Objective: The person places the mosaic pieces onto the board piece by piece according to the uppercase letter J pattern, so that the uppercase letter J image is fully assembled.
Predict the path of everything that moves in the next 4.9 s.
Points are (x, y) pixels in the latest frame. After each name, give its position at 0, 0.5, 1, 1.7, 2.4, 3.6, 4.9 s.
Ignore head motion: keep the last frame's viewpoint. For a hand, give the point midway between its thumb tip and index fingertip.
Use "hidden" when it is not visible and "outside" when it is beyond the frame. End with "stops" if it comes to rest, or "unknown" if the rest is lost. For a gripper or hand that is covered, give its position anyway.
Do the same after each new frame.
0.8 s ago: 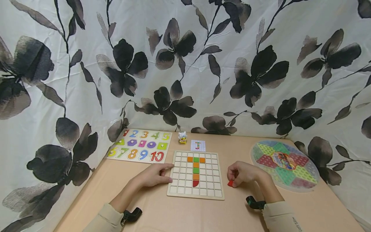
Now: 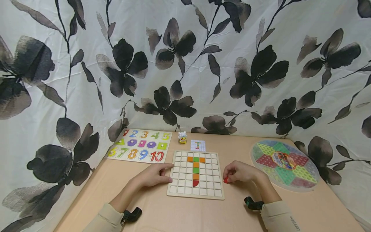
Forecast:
red quarter-circle mosaic piece: (227, 180) (224, 173) (211, 167) (198, 170) (191, 176) (190, 184) (189, 185)
right hand: (226, 182) (223, 175) (211, 167) (197, 171) (189, 177) (187, 184) (186, 184)

